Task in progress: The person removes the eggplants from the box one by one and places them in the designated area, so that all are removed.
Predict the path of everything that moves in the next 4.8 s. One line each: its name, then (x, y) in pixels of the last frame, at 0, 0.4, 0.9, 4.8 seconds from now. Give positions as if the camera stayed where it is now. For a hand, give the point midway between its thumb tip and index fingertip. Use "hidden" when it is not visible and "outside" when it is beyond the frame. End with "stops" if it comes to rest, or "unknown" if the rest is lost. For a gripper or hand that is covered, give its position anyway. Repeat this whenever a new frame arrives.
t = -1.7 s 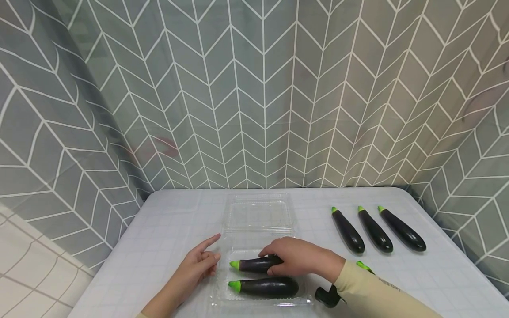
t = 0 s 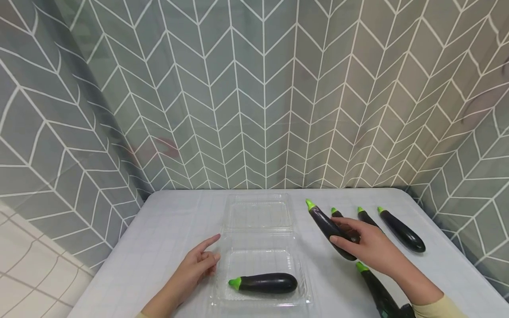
dark purple eggplant with green stem: (332, 231) (361, 237) (389, 252) hidden
right hand: (331, 230) (359, 235) (386, 248) unknown

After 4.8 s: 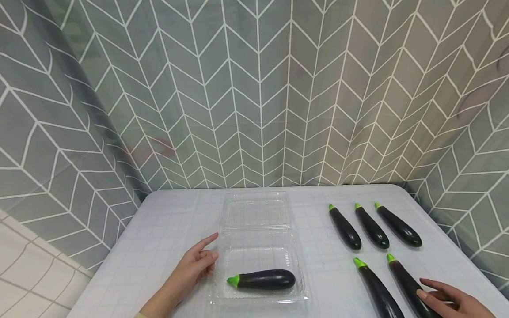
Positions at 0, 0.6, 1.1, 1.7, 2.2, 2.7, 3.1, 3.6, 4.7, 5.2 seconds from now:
dark purple eggplant with green stem: (262, 279) (262, 279) (262, 279) (262, 279) (262, 279) (262, 279) (262, 279) (262, 279) (261, 271) (267, 244)

